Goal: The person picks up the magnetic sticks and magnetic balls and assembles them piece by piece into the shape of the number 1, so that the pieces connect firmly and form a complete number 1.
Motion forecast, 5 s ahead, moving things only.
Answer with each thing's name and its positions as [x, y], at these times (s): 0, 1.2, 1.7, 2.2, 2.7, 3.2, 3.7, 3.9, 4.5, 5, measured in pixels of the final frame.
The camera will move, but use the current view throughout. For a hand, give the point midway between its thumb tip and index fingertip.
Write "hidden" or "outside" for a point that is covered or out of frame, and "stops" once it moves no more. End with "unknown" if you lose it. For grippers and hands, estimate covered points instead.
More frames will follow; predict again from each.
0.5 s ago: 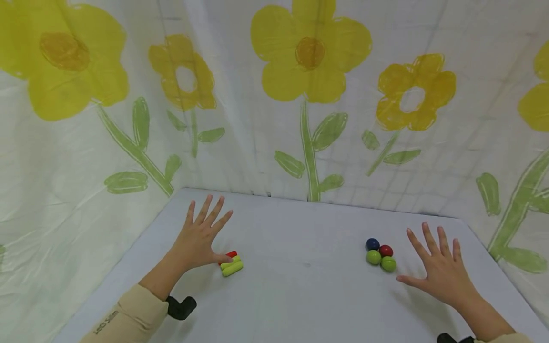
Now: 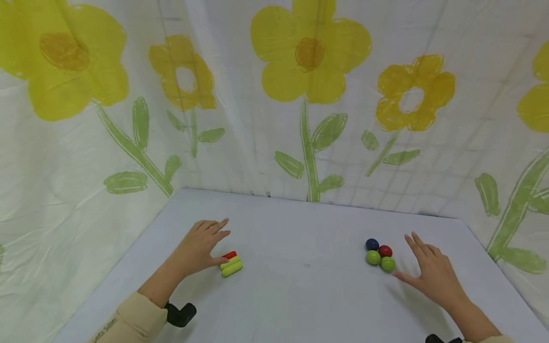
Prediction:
yellow-green magnetic stick: [232, 269] [232, 269] [232, 269] [235, 269] [235, 271] [236, 270] [248, 263] [261, 260] [277, 255] [293, 254]
left hand: [224, 247] [228, 266] [228, 270] [230, 272] [229, 275] [230, 274] [245, 268] [257, 263] [274, 258] [290, 256]
right hand: [396, 255] [394, 259] [390, 260] [387, 262] stops

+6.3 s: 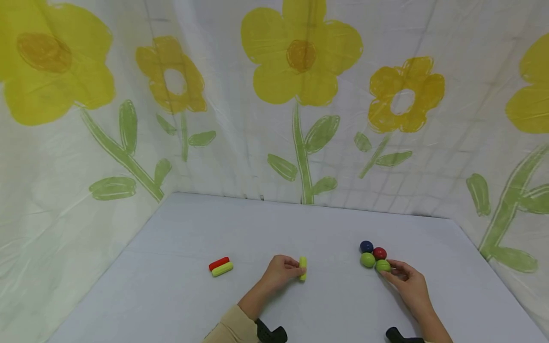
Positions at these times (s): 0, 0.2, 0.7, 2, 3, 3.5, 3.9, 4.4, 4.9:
green magnetic ball: [383, 267] [383, 267] [383, 267] [374, 255] [344, 247] [331, 244] [321, 244] [312, 246] [308, 248]
right hand: [382, 267] [382, 266] [382, 267] [373, 255] [344, 247] [330, 244] [321, 244] [310, 246] [306, 248]

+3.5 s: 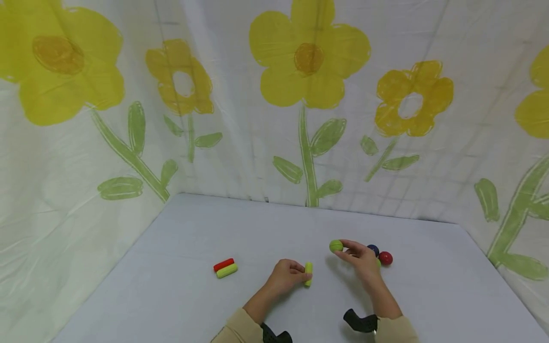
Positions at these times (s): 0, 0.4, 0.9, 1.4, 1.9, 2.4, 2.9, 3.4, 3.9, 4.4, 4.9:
green magnetic ball: [336, 247] [327, 247] [317, 249] [313, 251] [309, 254] stops
right hand: [335, 247] [326, 247] [316, 249] [312, 251] [309, 254] [307, 254] [308, 255] [310, 253] [317, 251] [326, 252] [341, 254]

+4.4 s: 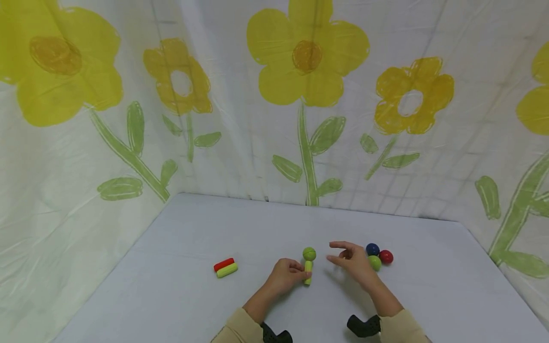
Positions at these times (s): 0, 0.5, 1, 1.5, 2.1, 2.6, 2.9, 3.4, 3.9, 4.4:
right hand: [326, 251] [341, 253] [354, 254] [363, 257] [372, 261] [373, 262] [374, 262] [373, 264] stops

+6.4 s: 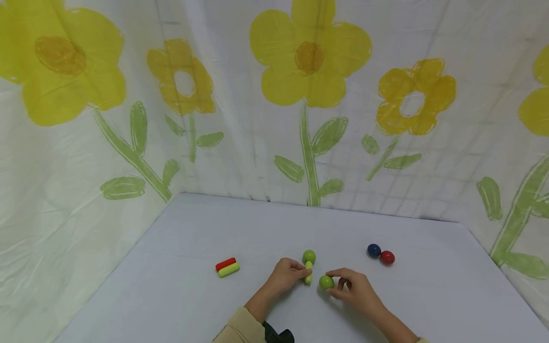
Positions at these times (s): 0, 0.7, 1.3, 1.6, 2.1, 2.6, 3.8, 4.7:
green magnetic ball: [326, 283] [308, 289] stops
left hand: [305, 274] [306, 275] [305, 275] [306, 275] [306, 275] [305, 274] [261, 261] [232, 265]
right hand: [322, 283] [304, 291] stops

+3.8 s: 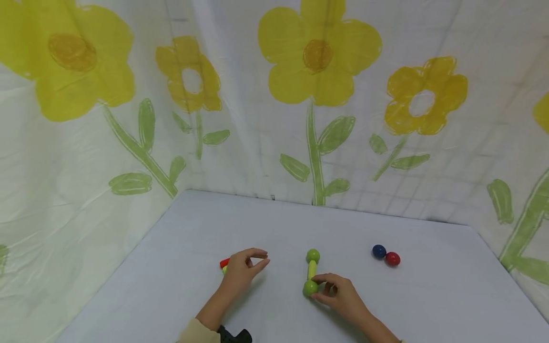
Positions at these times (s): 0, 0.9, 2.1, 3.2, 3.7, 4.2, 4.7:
yellow-green magnetic stick: [225, 270] [225, 270] [236, 270] [239, 270] [249, 274] [263, 283] [274, 291]
left hand: [265, 259] [237, 263] [235, 271] [238, 272] [247, 272] [261, 279] [272, 287]

